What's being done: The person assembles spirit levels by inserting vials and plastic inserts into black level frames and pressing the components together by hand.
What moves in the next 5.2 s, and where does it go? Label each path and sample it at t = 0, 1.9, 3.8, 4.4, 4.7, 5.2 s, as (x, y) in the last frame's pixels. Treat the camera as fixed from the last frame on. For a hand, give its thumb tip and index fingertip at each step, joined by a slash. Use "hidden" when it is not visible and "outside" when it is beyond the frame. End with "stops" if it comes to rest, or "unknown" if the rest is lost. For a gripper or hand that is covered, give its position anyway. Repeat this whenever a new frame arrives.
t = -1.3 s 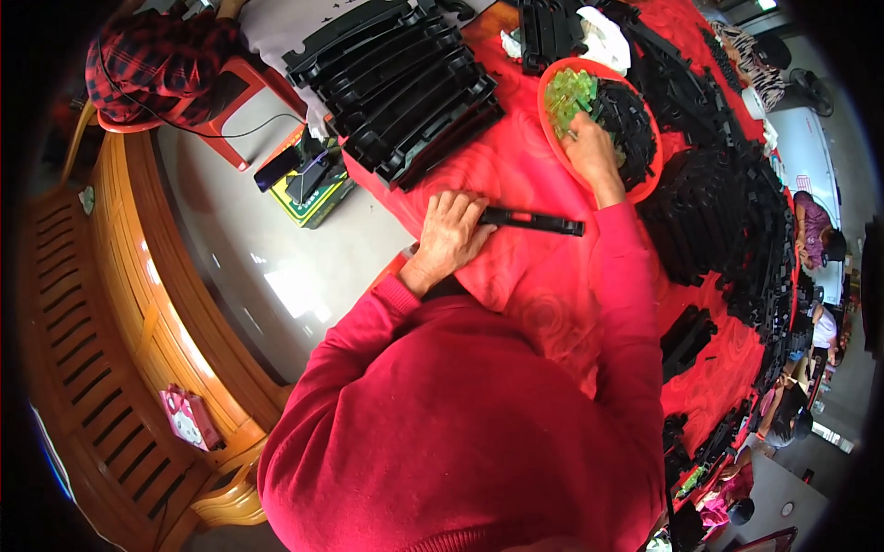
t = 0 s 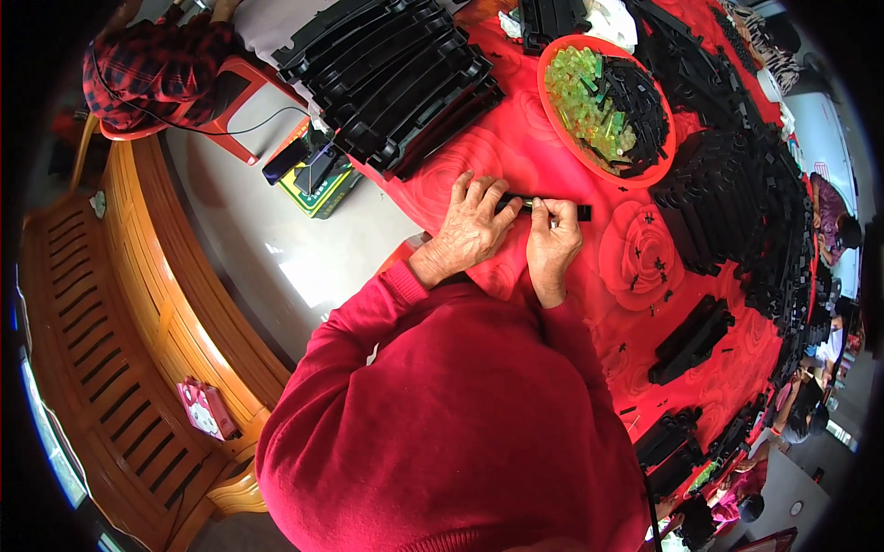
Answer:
small black plastic insert: hidden hidden hidden (597, 147) (555, 209) (530, 264)
left hand: (507, 224)/(516, 200) (494, 217)/(488, 185) (491, 210)/(491, 179) (505, 209)/(502, 181) (543, 211)/(540, 205) (514, 246)/(512, 261)
right hand: (537, 200)/(545, 206) (544, 179)/(531, 167) (590, 148)/(595, 146) (606, 146)/(609, 154) (565, 212)/(568, 214) (546, 275)/(554, 270)

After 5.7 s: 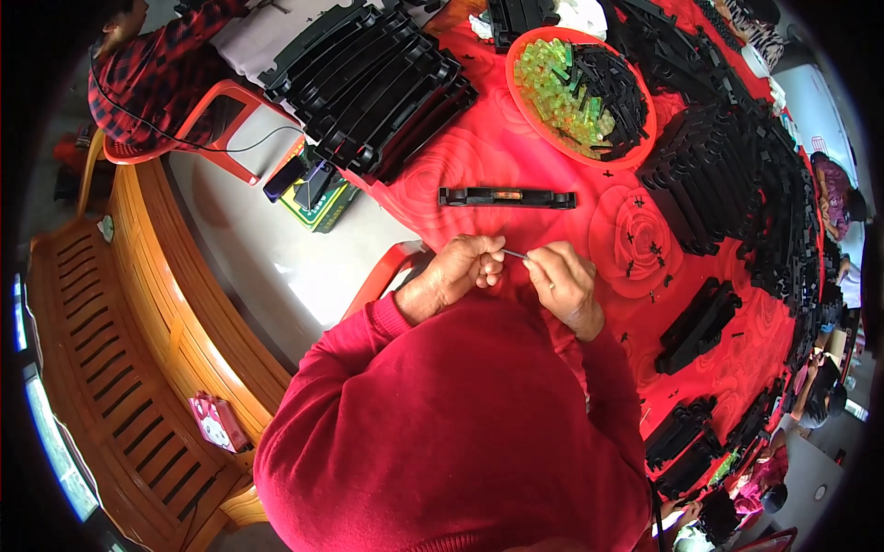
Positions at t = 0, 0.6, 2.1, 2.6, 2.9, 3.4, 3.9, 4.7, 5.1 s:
small black plastic insert: (514, 254) (510, 197) stops
small metal pressing tool: hidden hidden hidden hidden (579, 229) (540, 198) hidden hidden hidden
left hand: (499, 242)/(496, 258) (465, 222)/(470, 199) (482, 222)/(495, 200) (481, 217)/(497, 198) (484, 217)/(503, 198) (488, 214)/(516, 196) (488, 219)/(513, 200) (482, 218)/(493, 197) (478, 217)/(488, 195)
right hand: (531, 258)/(536, 254) (527, 193)/(529, 198) (520, 199)/(526, 204) (530, 195)/(536, 201) (616, 185)/(600, 182) (581, 171)/(579, 159) (557, 174)/(550, 167) (563, 207)/(552, 194) (536, 212)/(527, 196)

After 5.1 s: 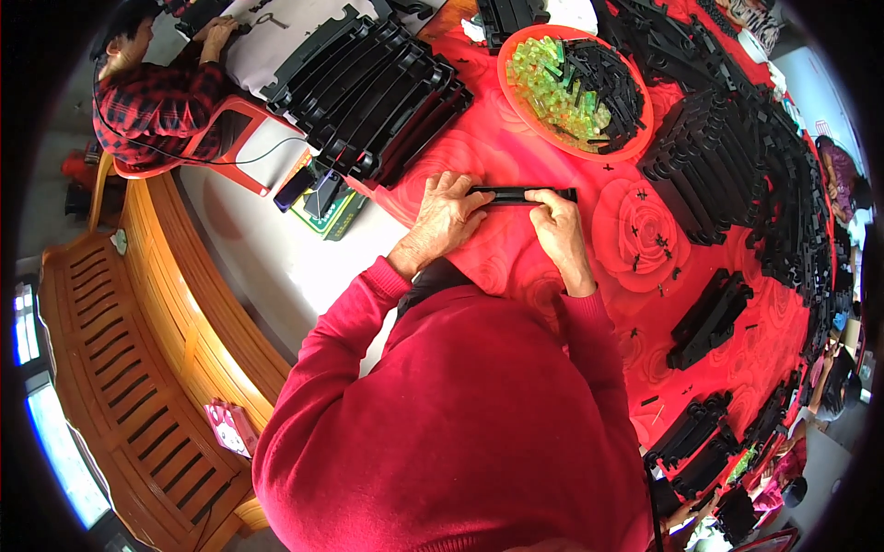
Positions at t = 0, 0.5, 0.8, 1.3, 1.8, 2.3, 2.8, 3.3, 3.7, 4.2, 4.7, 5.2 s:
black spirit level frame: (508, 196) (510, 196) (508, 196) (508, 197) (517, 209) (507, 208) (511, 208) (509, 209) (507, 203) (501, 205) (654, 215) (691, 189)
left hand: (480, 218)/(488, 195) (475, 217)/(479, 190) (484, 219)/(489, 194) (476, 212)/(485, 198) (479, 214)/(485, 200) (484, 201)/(488, 191) (486, 201)/(491, 191) (484, 200)/(488, 193) (483, 196)/(484, 188) (466, 210)/(470, 183) (485, 206)/(482, 193) (481, 215)/(482, 209)
right hand: (537, 210)/(527, 194) (596, 203)/(589, 185) (556, 193)/(542, 186) (541, 202)/(539, 196) (594, 205)/(590, 190) (532, 207)/(541, 204) (533, 208)/(543, 203) (531, 206)/(536, 201) (533, 201)/(534, 196) (514, 221)/(517, 214) (660, 238)/(661, 236) (705, 199)/(708, 198)

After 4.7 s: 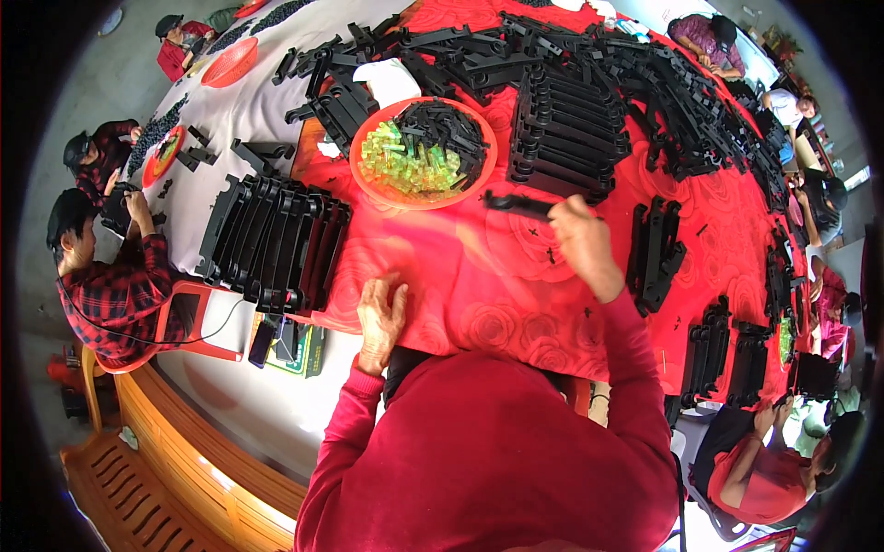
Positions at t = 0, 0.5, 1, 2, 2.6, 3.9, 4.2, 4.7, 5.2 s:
black spirit level frame: (536, 208) (562, 165) (561, 175) stops
black spirit level frame: (655, 246) (655, 246) (655, 246) (655, 246) (660, 246) (428, 271) stops
right hand: (555, 223)/(554, 221) (580, 164)/(582, 160) (576, 195)/(576, 181) (649, 268)/(665, 273) (634, 277)/(652, 282) (460, 181)/(462, 182) (418, 187)/(421, 189) (421, 182)/(422, 185) (433, 240)/(441, 238)

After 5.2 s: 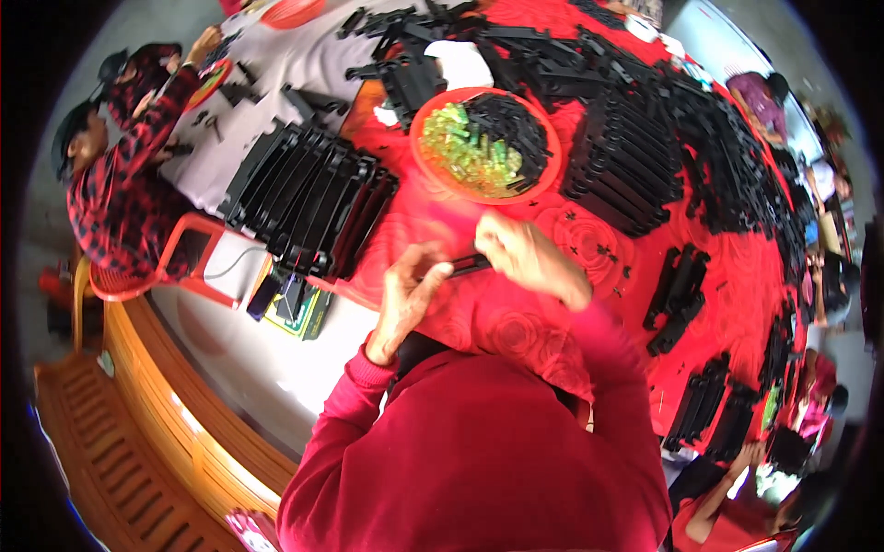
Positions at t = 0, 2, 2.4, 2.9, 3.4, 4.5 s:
black spirit level frame: (467, 265) (447, 270) (467, 262) stops
left hand: (448, 268)/(440, 252) (435, 286)/(420, 257) (453, 288)/(450, 264) stops
right hand: (482, 235)/(489, 235) (488, 236)/(498, 235) (477, 260)/(479, 257) (472, 259)/(475, 258) (476, 260)/(478, 258) (474, 258)/(482, 262)

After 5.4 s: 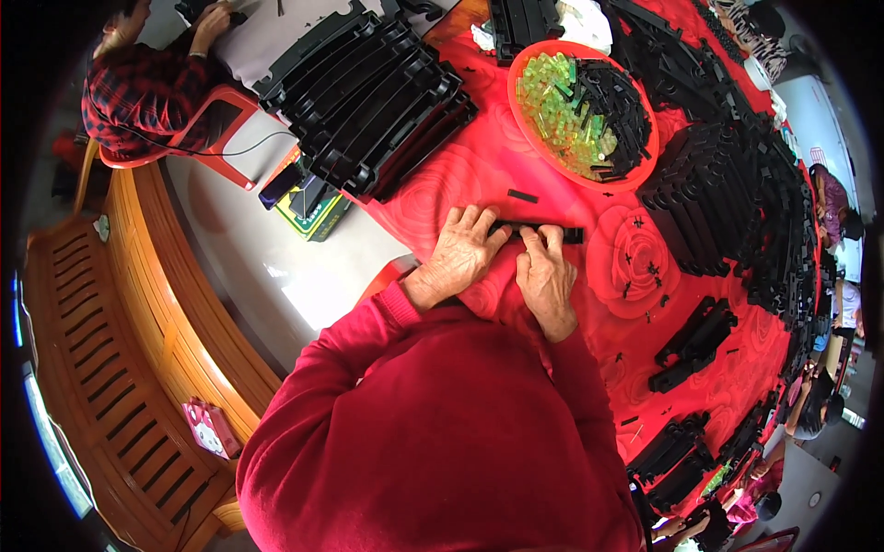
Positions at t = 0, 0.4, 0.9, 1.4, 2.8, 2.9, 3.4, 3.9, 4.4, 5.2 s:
small black plastic insert: (522, 196) (522, 196) (522, 196) hidden (503, 237) (509, 239) (515, 248) (517, 227) (519, 226) (525, 225)
left hand: (494, 248)/(505, 228) (495, 243)/(507, 226) (500, 242)/(517, 228) (498, 238)/(514, 226) (488, 228)/(491, 234) (491, 231)/(494, 238) (491, 244)/(485, 239) (472, 244)/(477, 221) (484, 241)/(505, 224) (496, 242)/(506, 226)
right hand: (528, 252)/(525, 229) (529, 248)/(527, 227) (539, 237)/(540, 224) (512, 178)/(513, 173) (502, 245)/(517, 240) (513, 244)/(525, 240) (535, 246)/(539, 254) (533, 225)/(535, 234) (535, 225)/(539, 236) (546, 256)/(545, 232)

